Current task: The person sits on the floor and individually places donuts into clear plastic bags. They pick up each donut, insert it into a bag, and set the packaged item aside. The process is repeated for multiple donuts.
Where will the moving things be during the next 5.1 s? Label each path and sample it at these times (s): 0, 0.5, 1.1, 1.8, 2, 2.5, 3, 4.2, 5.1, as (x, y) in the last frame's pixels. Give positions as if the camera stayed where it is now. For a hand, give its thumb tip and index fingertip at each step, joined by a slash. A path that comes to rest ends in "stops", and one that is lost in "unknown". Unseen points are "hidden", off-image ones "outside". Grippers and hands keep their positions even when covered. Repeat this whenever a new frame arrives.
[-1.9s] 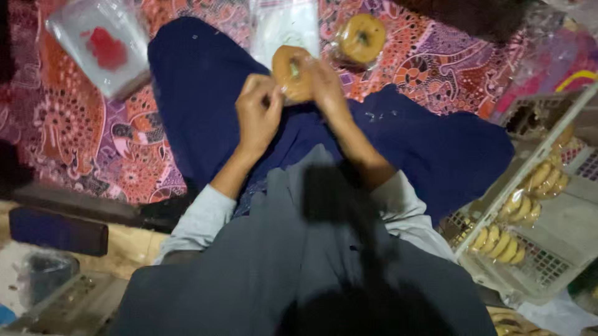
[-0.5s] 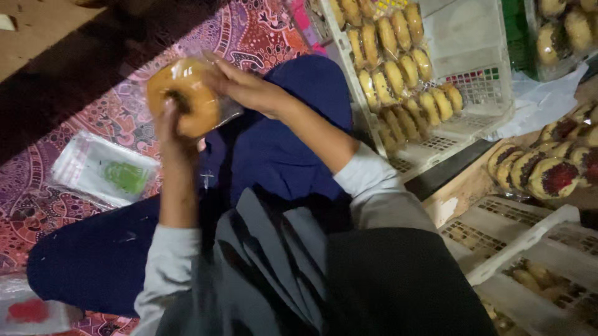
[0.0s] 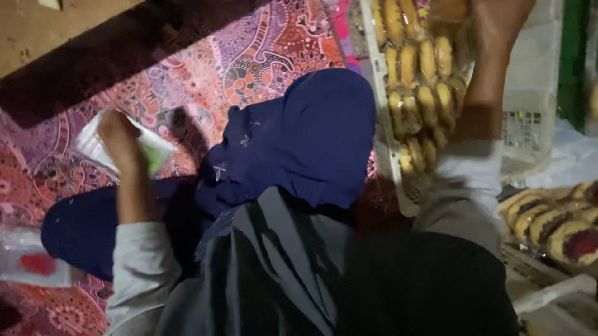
donut with chocolate sprinkles and white topping: hidden hidden hidden hidden outside (40, 54) outside outside (17, 219)
clear plastic bag with green print: (131, 147) (121, 135) (42, 142) (1, 86) (11, 67) outside outside outside (17, 219)
left hand: (110, 109)/(125, 124) (127, 132)/(118, 129) (107, 116)/(66, 110) (62, 68)/(50, 47) (52, 50)/(48, 40) (42, 66)/(53, 42) (84, 118)/(66, 115) (70, 209)/(72, 201) (93, 208)/(104, 215)

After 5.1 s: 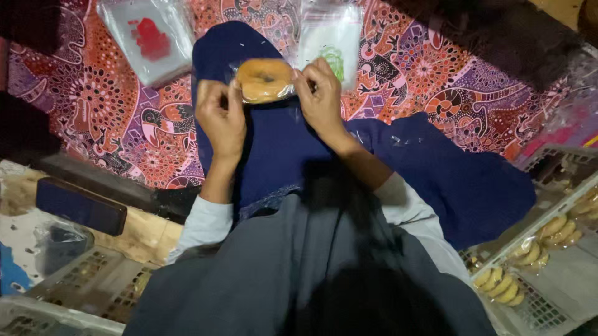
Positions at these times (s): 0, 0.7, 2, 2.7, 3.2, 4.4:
donut with chocolate sprinkles and white topping: (265, 80) (408, 69) stops
donut with chocolate sprinkles and white topping: hidden hidden hidden outside outside (242, 111)
clear plastic bag with green print: (265, 80) (408, 69) stops
clear plastic bag with green print: hidden (354, 34) outside outside outside (239, 99)
left hand: (235, 77)/(233, 91) (348, 37)/(350, 18) outside outside outside (215, 76)/(222, 68)
right hand: (295, 69)/(307, 82) (376, 17)/(389, 4) unknown

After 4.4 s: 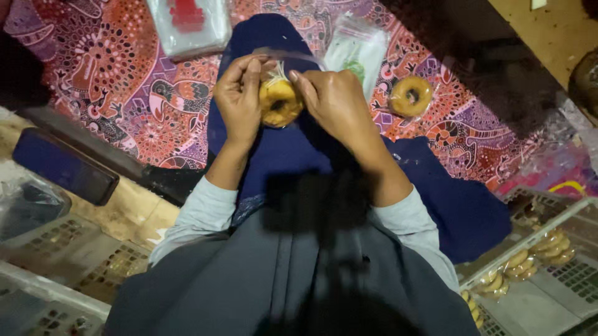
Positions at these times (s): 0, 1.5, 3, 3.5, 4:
donut with chocolate sprinkles and white topping: (278, 102) (296, 82) hidden (452, 66) (452, 66)
clear plastic bag with green print: (278, 90) (296, 82) hidden (452, 66) (452, 66)
clear plastic bag with green print: hidden hidden (454, 29) outside outside
left hand: (257, 64)/(265, 58) (271, 72)/(268, 89) (433, 38)/(434, 20) unknown
right hand: (291, 74)/(300, 77) (328, 74)/(335, 90) (424, 23)/outside unknown

